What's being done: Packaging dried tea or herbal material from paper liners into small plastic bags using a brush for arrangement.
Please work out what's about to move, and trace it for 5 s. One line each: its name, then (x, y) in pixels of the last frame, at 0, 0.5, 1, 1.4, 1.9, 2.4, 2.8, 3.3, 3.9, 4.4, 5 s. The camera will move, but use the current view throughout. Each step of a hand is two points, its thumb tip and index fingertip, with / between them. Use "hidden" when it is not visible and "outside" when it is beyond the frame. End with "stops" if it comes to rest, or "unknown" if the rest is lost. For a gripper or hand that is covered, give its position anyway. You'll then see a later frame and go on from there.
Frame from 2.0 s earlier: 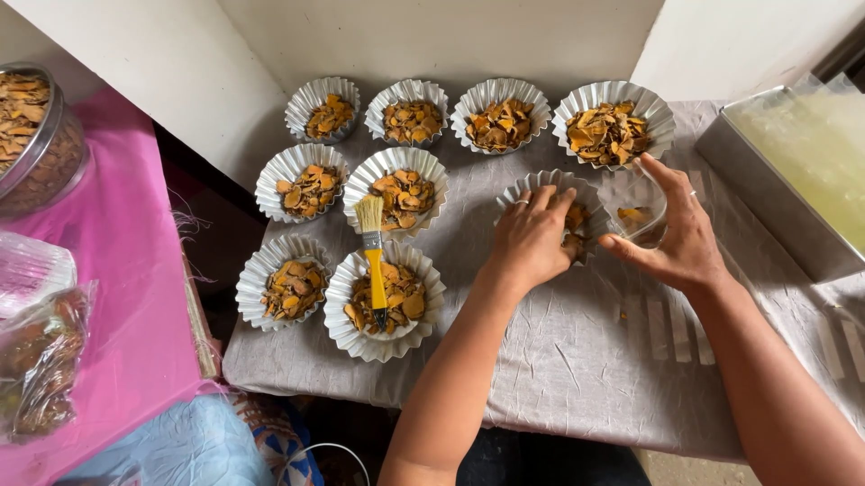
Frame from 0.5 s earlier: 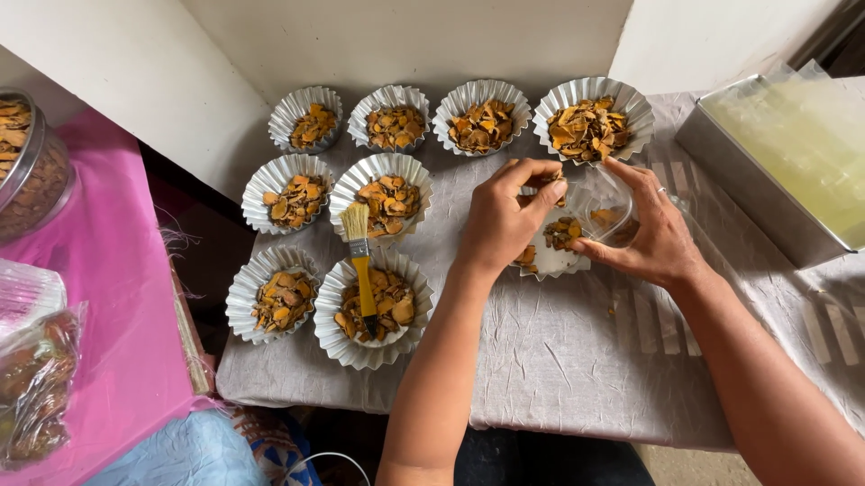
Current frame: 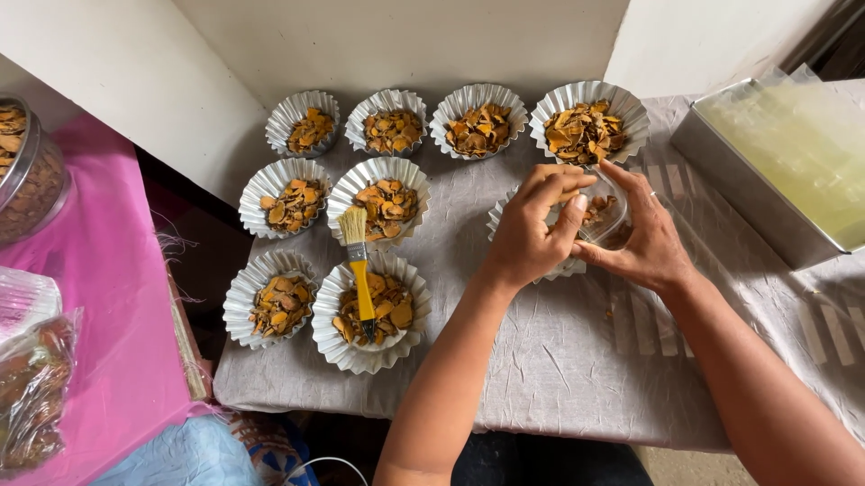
small clear plastic bag: (599, 209) (624, 206) (641, 201) (632, 204) (611, 212) (609, 216) (605, 217) (598, 220) (626, 201) (611, 209) (605, 214)
left hand: (580, 197)/(593, 179) (601, 217)/(602, 192) (561, 207)/(567, 203) (549, 235)/(545, 242) (518, 263)/(542, 238) (539, 266)/(562, 240) (548, 229)/(547, 225) (581, 209)/(576, 184) (548, 212)/(563, 203) (522, 238)/(535, 243) (543, 250)/(549, 237)
right hand: (569, 250)/(603, 159) (590, 240)/(645, 153) (607, 229)/(655, 148) (601, 232)/(643, 154) (587, 244)/(615, 165) (584, 249)/(608, 171) (583, 252)/(607, 170) (565, 258)/(596, 169) (603, 230)/(639, 152) (587, 247)/(616, 166) (584, 250)/(607, 171)

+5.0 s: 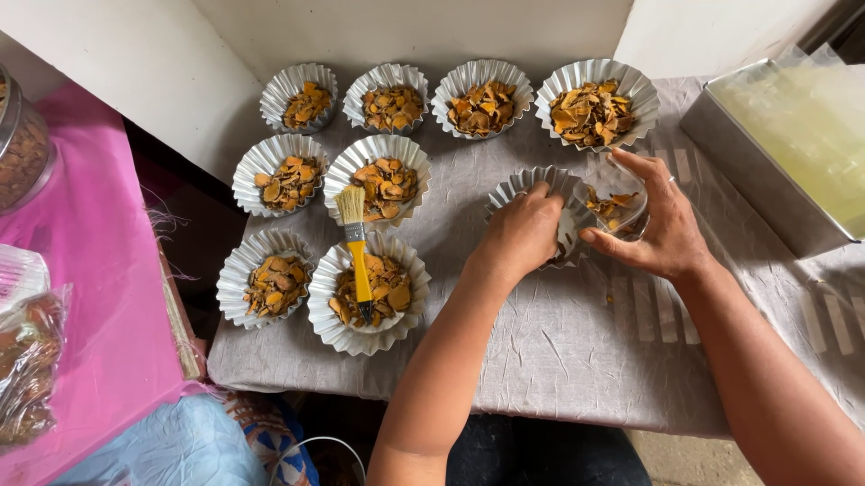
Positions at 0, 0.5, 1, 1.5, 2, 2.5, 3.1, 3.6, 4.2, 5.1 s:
left hand: (544, 235)/(551, 222) (548, 241)/(549, 225) (538, 245)/(543, 226) (535, 223)/(543, 214) (595, 191)/(605, 178) (518, 243)/(523, 222) (531, 244)/(539, 223) (546, 237)/(555, 225) (537, 227)/(544, 220) (542, 232)/(548, 229)
right hand: (588, 236)/(615, 153) (581, 240)/(613, 152) (580, 239)/(612, 151) (574, 241)/(605, 155) stops

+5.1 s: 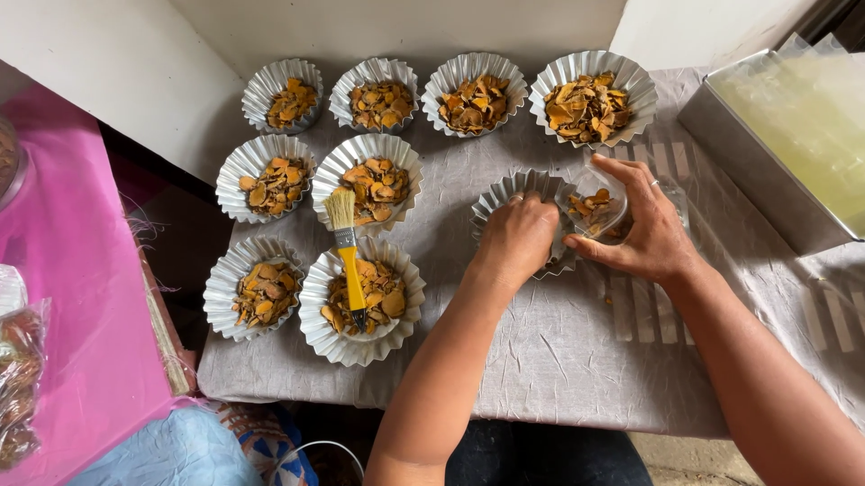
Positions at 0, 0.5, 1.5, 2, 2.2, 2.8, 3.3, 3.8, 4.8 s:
left hand: (536, 232)/(543, 229) (588, 194)/(603, 187) (547, 238)/(542, 223) (534, 228)/(543, 228) (534, 227)/(545, 225) (580, 193)/(597, 184) (541, 192)/(549, 193) (526, 221)/(532, 218) (539, 218)/(550, 211)

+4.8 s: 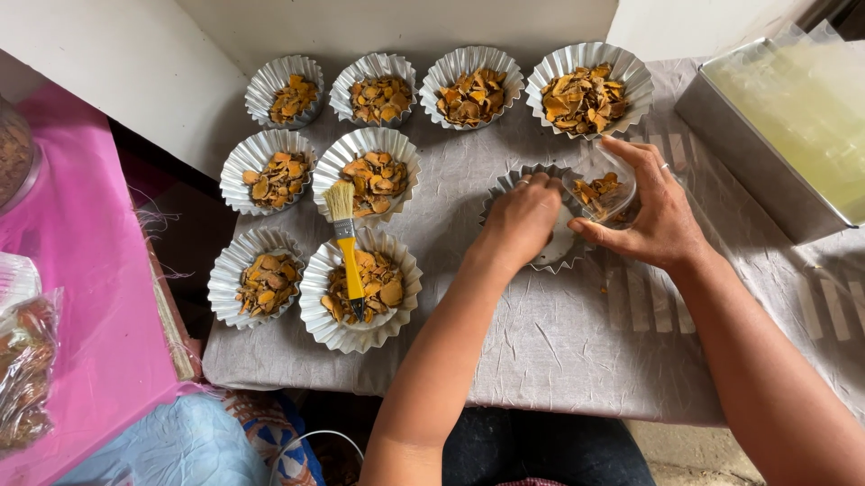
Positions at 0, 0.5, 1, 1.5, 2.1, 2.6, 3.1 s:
small clear plastic bag: (601, 188) (600, 194) (619, 189) (622, 205) (631, 204) (620, 222) (619, 216)
left hand: (540, 211)/(552, 204) (581, 178)/(589, 174) (623, 226)/(614, 191) (582, 216)/(607, 183) (603, 216)/(593, 201) (604, 224)/(616, 203) (592, 188)/(569, 119)
right hand: (573, 230)/(606, 138) (567, 235)/(598, 141) (579, 221)/(622, 134) (653, 177)/(642, 167) (674, 166)/(673, 171) (654, 179)/(647, 183) (640, 185)/(623, 185)

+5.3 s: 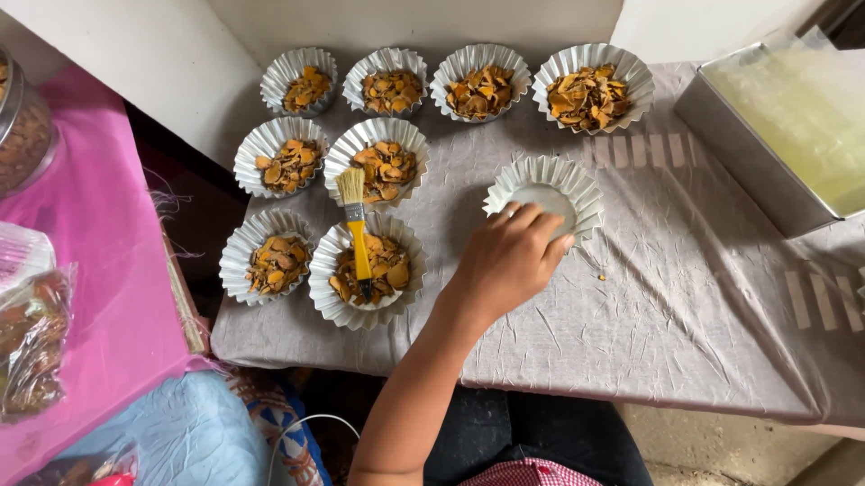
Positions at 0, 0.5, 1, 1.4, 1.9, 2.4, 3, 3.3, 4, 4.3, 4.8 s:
fluted metal tin: (543, 204) (536, 212) (545, 214) (618, 205) (626, 214) (644, 208) (649, 198) stops
fluted metal tin: (366, 270) (366, 270) (364, 278) (360, 279) (449, 301) (521, 243) (520, 206) stops
yellow-handled brush: (357, 232) (357, 232) (350, 236) (347, 241) (423, 263) (472, 207) (456, 140) (470, 137) (498, 183) (452, 182) (468, 179)
dried orange herb slice: hidden hidden hidden hidden hidden hidden hidden hidden (548, 196) (557, 179) (548, 188)
left hand: (566, 241)/(557, 224) (324, 274)/(314, 266) (359, 257)/(332, 252) (355, 250)/(332, 252) (442, 268)/(406, 269) (483, 229)/(474, 233) (456, 164)/(443, 154) (460, 158)/(476, 143) (507, 180)/(502, 173) (475, 176)/(478, 174) (499, 176)/(492, 169)

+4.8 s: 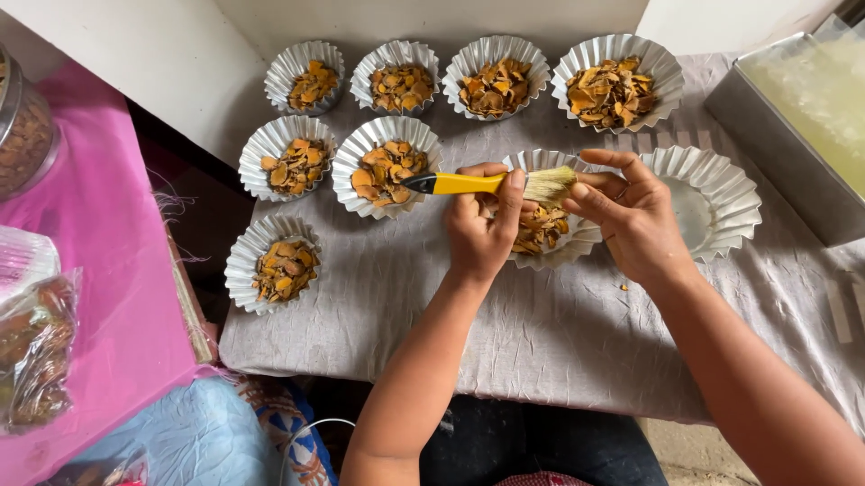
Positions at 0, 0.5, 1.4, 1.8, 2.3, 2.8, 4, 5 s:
yellow-handled brush: (489, 182) (474, 177) (471, 172) (462, 184) (505, 188) (475, 176) (477, 172) (457, 176)
dried orange herb slice: (573, 190) (616, 165) (650, 225) hidden hidden hidden hidden hidden
dried orange herb slice: hidden hidden hidden hidden (590, 178) (702, 220) stops
left hand: (523, 179)/(514, 172) (501, 173)/(494, 168) (492, 165)/(482, 161) (496, 175)/(488, 169) (529, 187)/(524, 181) (499, 170)/(489, 165) (503, 168)/(491, 164) (496, 169)/(490, 161)
right hand: (578, 190)/(587, 162) (628, 182)/(630, 161) (547, 230)/(545, 222) (570, 210)/(563, 198) (603, 195)/(598, 183) (558, 215)/(550, 198) (576, 202)/(580, 187) (578, 184)/(582, 146)

